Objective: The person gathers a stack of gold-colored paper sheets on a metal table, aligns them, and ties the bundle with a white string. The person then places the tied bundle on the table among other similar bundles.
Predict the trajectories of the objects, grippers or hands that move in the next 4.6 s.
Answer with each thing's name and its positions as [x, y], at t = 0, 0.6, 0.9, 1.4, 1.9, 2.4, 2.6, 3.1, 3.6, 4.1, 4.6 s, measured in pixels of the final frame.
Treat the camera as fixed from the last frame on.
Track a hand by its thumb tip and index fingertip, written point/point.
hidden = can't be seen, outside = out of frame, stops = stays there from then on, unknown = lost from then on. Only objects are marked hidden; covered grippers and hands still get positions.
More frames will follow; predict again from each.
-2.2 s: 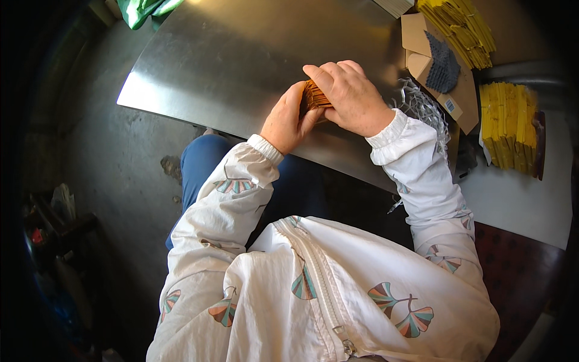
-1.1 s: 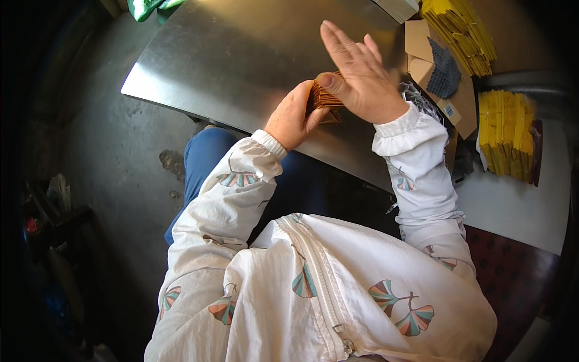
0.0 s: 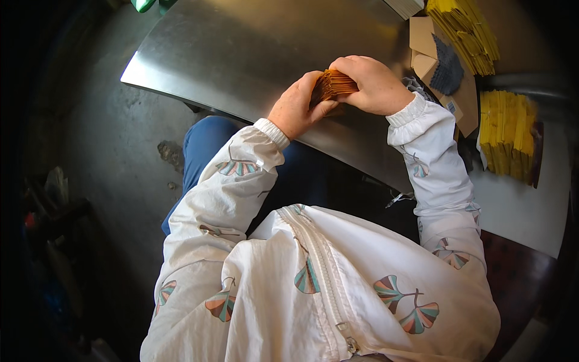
stack of gold paper sheets: [333, 86] [340, 106] [336, 135] [349, 153] [376, 158] [405, 161] [414, 159] [405, 143] [404, 140] [413, 93] [399, 2]
white string: hidden hidden hidden hidden hidden [421, 114] [432, 120] [405, 115] [406, 117] [419, 98] [401, 62]
left hand: [333, 102]/[321, 75] [329, 122]/[323, 94] [325, 144]/[319, 116] [342, 159]/[335, 139] [364, 161]/[363, 142] [398, 163]/[396, 143] [404, 160]/[405, 141] [393, 146]/[400, 131] [389, 142]/[402, 125] [405, 95]/[413, 77] [385, 8]/outside
right hand: [336, 94]/[335, 74] [351, 117]/[351, 93] [347, 148]/[348, 124] [402, 137]/[407, 126] [406, 127]/[407, 129] [422, 128]/[420, 129] [435, 125]/[433, 125] [409, 125]/[410, 127] [411, 123]/[409, 120] [412, 130]/[411, 129] [418, 120]/[417, 119]

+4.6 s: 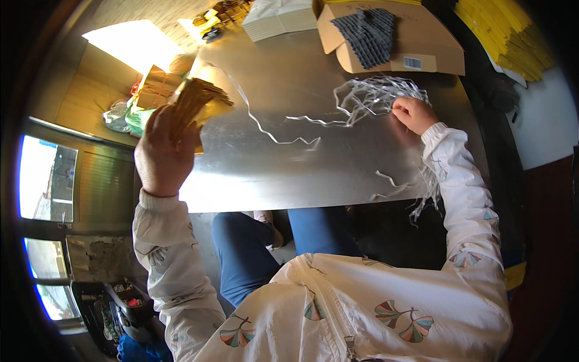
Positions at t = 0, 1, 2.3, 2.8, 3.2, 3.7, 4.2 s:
stack of gold paper sheets: [196, 105] [217, 141] [251, 244] [263, 218] [273, 203] [276, 172] [284, 169]
white string: [253, 118] [225, 165] [241, 229] [257, 212] [269, 199] [272, 178] [279, 175]
left hand: [193, 122]/[176, 103] [214, 161]/[202, 142] [229, 249]/[239, 221] [252, 228]/[250, 216] [268, 212]/[258, 206] [278, 188]/[271, 188] [286, 182]/[280, 185]
right hand: [391, 107]/[392, 105] [231, 174]/[227, 170] [252, 197]/[257, 196] [252, 188]/[261, 184] [270, 181]/[272, 178] [281, 180]/[286, 182] [287, 178]/[290, 182]

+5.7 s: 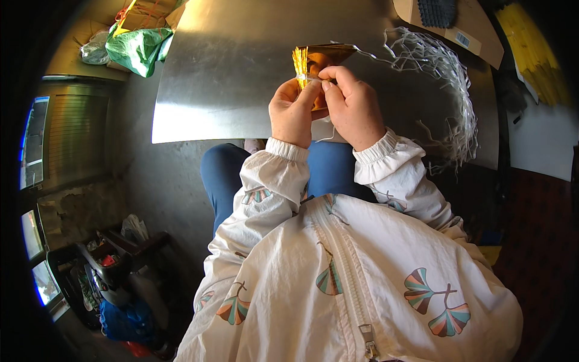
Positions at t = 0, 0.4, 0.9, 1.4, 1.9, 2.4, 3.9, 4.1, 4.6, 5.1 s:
stack of gold paper sheets: [317, 71] [314, 57] [308, 58] [303, 66] [301, 69] [299, 70] [284, 61] [281, 59] [272, 57] [260, 60]
white string: [308, 80] [300, 73] [293, 77] [302, 69] [299, 66] [296, 65] [290, 109] [288, 110] [287, 116] [284, 121]
left hand: [313, 80]/[314, 79] [306, 76]/[310, 69] [288, 74]/[301, 65] [282, 70]/[300, 72] [275, 68]/[298, 67] [273, 68]/[293, 65] [255, 68]/[275, 66] [251, 65]/[272, 64] [240, 67]/[265, 61] [218, 71]/[253, 61]
right hand: [326, 83]/[322, 76] [317, 85]/[309, 68] [314, 95]/[302, 75] [304, 110]/[302, 105] [306, 115]/[305, 115] [307, 120]/[303, 119] [299, 124]/[298, 123] [299, 124]/[297, 124] [298, 129]/[297, 128] [296, 137]/[299, 136]

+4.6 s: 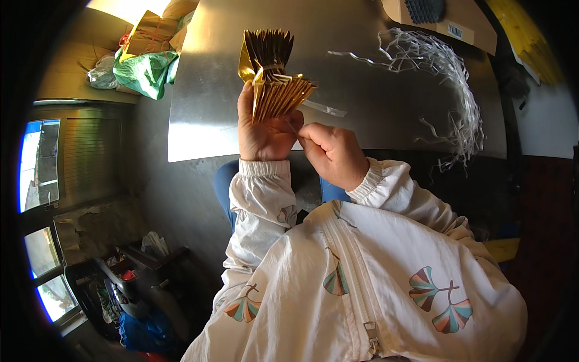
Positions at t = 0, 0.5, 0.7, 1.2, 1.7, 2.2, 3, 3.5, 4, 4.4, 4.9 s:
stack of gold paper sheets: [272, 74] [259, 78] [252, 80] [213, 110] [214, 115] [209, 124] [284, 74] [281, 79] [302, 92] [314, 108] [319, 121]
white string: [292, 128] [289, 133] [289, 135] [282, 145] [289, 143] [288, 145] [318, 113] [319, 129] [317, 129] [319, 125] [320, 138]
left hand: [243, 86]/[266, 78] [223, 92]/[254, 80] [217, 96]/[246, 81] [221, 123]/[231, 103] [222, 106]/[237, 108] [219, 106]/[236, 108] [242, 86]/[266, 71] [258, 81]/[272, 86] [296, 101]/[286, 101] [312, 113]/[299, 107] [319, 123]/[312, 114]
right hand: [304, 139]/[302, 138] [302, 147]/[305, 145] [300, 151]/[309, 151] [306, 177]/[316, 171] [310, 181]/[321, 173] [307, 181]/[319, 172] [331, 122]/[332, 125] [333, 131]/[333, 134] [333, 121]/[331, 118] [333, 111]/[332, 104] [337, 115]/[335, 108]

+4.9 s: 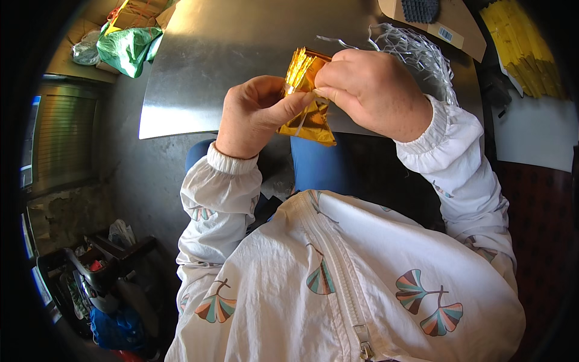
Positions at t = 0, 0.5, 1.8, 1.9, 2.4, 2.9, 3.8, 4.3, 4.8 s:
stack of gold paper sheets: [306, 95] [312, 96] [312, 121] [309, 121] [315, 128] [320, 141] [323, 144] [320, 156] [326, 161]
white string: [306, 112] [325, 101] [293, 127] [291, 128] [295, 127] [296, 139] [299, 148] [299, 157] [310, 152]
left hand: [307, 96]/[298, 89] [313, 110]/[298, 98] [299, 136]/[289, 107] [300, 137]/[287, 109] [287, 138]/[289, 119] [284, 126]/[297, 121] [301, 124]/[303, 121] [300, 139]/[294, 140] [314, 138]/[313, 139]
right hand: [326, 89]/[325, 82] [326, 93]/[332, 70] [346, 127]/[326, 96] [355, 127]/[325, 98] [366, 135]/[332, 106] [368, 143]/[336, 118] [367, 149]/[331, 131] [359, 158]/[335, 142] [374, 161]/[342, 141]

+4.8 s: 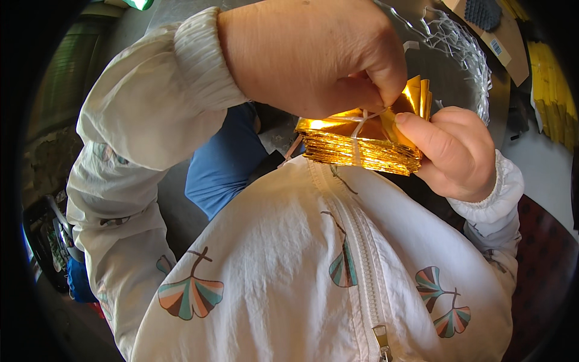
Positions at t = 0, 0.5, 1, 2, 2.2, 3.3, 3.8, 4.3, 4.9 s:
stack of gold paper sheets: [364, 136] [369, 146] [370, 162] [365, 197] [377, 132] [378, 64] [373, 91] [370, 55] [375, 56]
white string: [360, 123] [367, 135] [365, 146] [395, 153] [385, 129] [417, 50] [370, 109] [378, 65] [380, 79]
left hand: [370, 108]/[367, 109] [353, 121]/[379, 102] [335, 137]/[376, 116] [389, 130]/[388, 134] [370, 92]/[393, 95] [372, 86]/[387, 58] [371, 83]/[379, 54] [364, 99]/[380, 49] [395, 97]/[401, 63]
right hand: [413, 152]/[397, 121] [409, 154]/[406, 123] [414, 168]/[403, 141] [403, 190]/[407, 143] [423, 155]/[426, 88] [432, 107]/[412, 67] [423, 113]/[419, 71] [424, 81]/[423, 49] [425, 118]/[414, 57]

